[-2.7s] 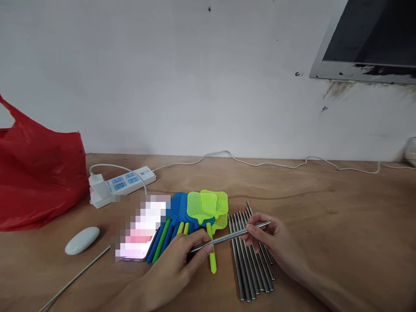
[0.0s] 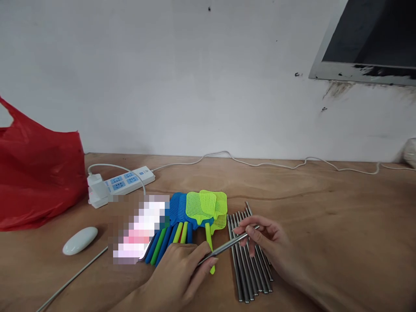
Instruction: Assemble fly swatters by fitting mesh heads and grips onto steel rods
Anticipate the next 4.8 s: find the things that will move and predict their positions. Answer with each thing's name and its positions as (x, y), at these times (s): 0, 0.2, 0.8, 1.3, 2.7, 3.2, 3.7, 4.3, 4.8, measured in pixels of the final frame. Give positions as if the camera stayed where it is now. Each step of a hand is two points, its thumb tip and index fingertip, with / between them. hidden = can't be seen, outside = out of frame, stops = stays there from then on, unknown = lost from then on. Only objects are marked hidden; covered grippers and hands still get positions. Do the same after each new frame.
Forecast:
steel telescopic rod: (226, 246) (227, 241) (283, 243) (266, 242) hidden hidden hidden hidden hidden
bunch of steel rods: (250, 258) (250, 258) (250, 258) (250, 258) (246, 250) (246, 245) (246, 245) (247, 239) (250, 242)
lime green handle grip: (210, 248) (210, 248) (206, 254) (195, 261) stops
left hand: (212, 259)/(207, 273) (213, 261)/(211, 269) (209, 254)/(213, 260) (209, 254)/(205, 264) (204, 241)/(201, 254) (204, 243)/(202, 255) (203, 242)/(201, 256) (203, 241)/(202, 254) (202, 238)/(197, 215)
right hand: (245, 227)/(240, 224) (248, 226)/(244, 224) (257, 204)/(252, 209) (255, 212)/(252, 206) outside/(220, 247) (236, 299)/(228, 246) (239, 301)/(230, 250) (239, 279)/(232, 242) (251, 218)/(250, 222)

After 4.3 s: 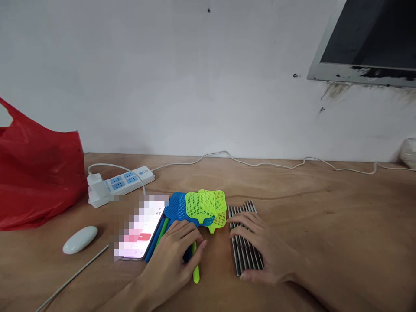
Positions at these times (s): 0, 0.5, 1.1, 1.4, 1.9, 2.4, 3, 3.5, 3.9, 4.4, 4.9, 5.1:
steel telescopic rod: hidden (234, 241) (234, 241) (234, 241) (234, 241) (234, 241) (234, 246) (236, 258) (236, 265) (232, 267) (232, 269) (230, 272)
lime green handle grip: (195, 258) (195, 258) (195, 258) (197, 261) (205, 257) (206, 271) (209, 269) (202, 249) (199, 239) (199, 237) (198, 236) (197, 233)
left hand: (203, 240)/(202, 253) (202, 237)/(197, 214) (207, 252)/(202, 263) (208, 258)/(204, 268) (216, 276)/(207, 278) (209, 283)/(213, 278) (210, 273)/(206, 277) (200, 249)/(198, 259) (198, 241)/(194, 249) (198, 239)/(195, 246) (198, 237)/(194, 244) (198, 235)/(193, 243)
right hand: (239, 277)/(232, 240) (250, 217)/(249, 221) (247, 219)/(245, 221) (247, 219)/(244, 221) (246, 220)/(244, 224) (242, 234)/(238, 226) (239, 277)/(227, 227) (241, 257)/(226, 233) (242, 265)/(228, 258) (243, 275)/(229, 272) (238, 271)/(228, 270) (236, 268)/(227, 270)

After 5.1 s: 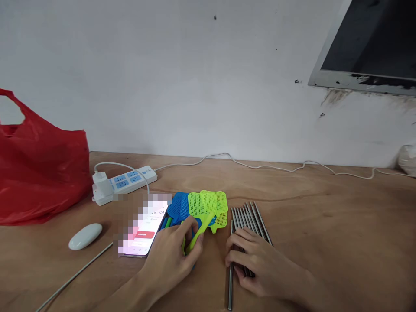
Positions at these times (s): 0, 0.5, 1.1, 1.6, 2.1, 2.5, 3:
steel telescopic rod: (231, 271) (230, 273) (227, 266) (245, 215) (247, 216) (246, 228) (236, 226)
lime green handle grip: (200, 232) (197, 228) (196, 228) (205, 236) (206, 232) (214, 241) (209, 237)
left hand: (200, 234)/(196, 242) (199, 228)/(194, 235) (198, 229)/(195, 235) (205, 241)/(204, 245) (205, 238)/(205, 240) (210, 244)/(212, 244) (206, 240)/(208, 240)
right hand: (236, 267)/(228, 269) (236, 269)/(231, 273) (231, 268)/(228, 266) (248, 218)/(237, 212) (252, 218)/(239, 212) (243, 233)/(231, 227) (254, 222)/(250, 226)

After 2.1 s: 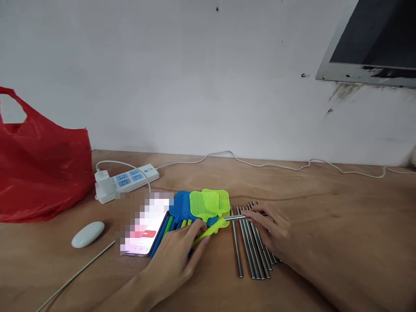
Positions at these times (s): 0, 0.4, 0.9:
steel telescopic rod: (250, 216) (249, 228) (238, 226)
lime green handle grip: (208, 232) (216, 241) (211, 236)
right hand: (256, 218)/(242, 212) (246, 233)/(233, 227) (257, 222)/(253, 225)

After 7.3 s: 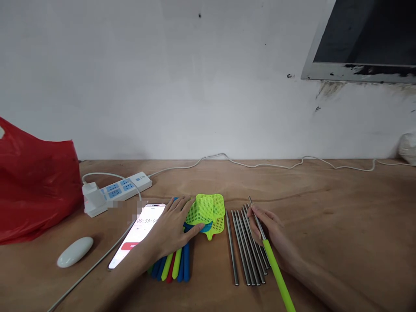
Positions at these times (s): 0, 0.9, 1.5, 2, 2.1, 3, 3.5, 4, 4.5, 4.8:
steel telescopic rod: (262, 232) (263, 236) (256, 251) (254, 253) (254, 254) (263, 250) (232, 235) (225, 236) (223, 242) (226, 240)
lime green handle grip: (279, 278) (284, 281) (297, 288) (296, 289) (296, 289) (301, 292) (208, 270) (204, 253) (199, 259) (199, 257)
lime green mesh swatter head: (199, 211) (201, 214) (201, 207) (203, 209) (203, 209) (216, 203) (263, 201) (267, 204) (269, 211) (271, 206)
left hand: (204, 223)/(200, 199) (200, 216)/(200, 200) (195, 210)/(193, 196) (198, 214)/(194, 201) (198, 215)/(193, 201) (197, 212)/(196, 192) (213, 238)/(203, 264) (218, 250)/(206, 263) (221, 250)/(206, 270) (223, 251)/(208, 272)
right hand: (251, 205)/(248, 219) (250, 206)/(247, 220) (235, 228)/(232, 250) (232, 234)/(229, 255) (232, 235)/(229, 255) (241, 219)/(233, 233) (246, 213)/(242, 221) (245, 217)/(239, 222) (239, 226)/(237, 229) (245, 221)/(244, 223)

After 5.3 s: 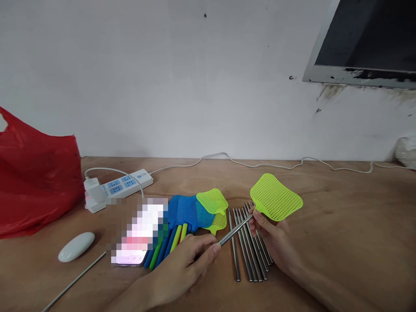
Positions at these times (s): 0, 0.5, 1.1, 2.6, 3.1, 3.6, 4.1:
steel telescopic rod: (230, 234) (227, 230) (225, 226) (239, 230) (238, 228) (251, 223) (276, 228)
lime green handle grip: (201, 250) (201, 248) (200, 243) (220, 263) (217, 251) (237, 259) (297, 264)
lime green mesh swatter head: (276, 198) (271, 195) (268, 194) (267, 191) (270, 196) (272, 183) (255, 192)
left hand: (224, 245)/(211, 267) (219, 245)/(212, 265) (215, 240)/(211, 255) (226, 265)/(211, 280) (221, 253)/(207, 268) (218, 243)/(211, 261) (209, 240)/(214, 235)
right hand: (253, 212)/(252, 213) (259, 203)/(261, 213) (256, 207)/(260, 214) (250, 212)/(243, 214) (256, 205)/(252, 207) (258, 202)/(253, 207) (261, 208)/(268, 218)

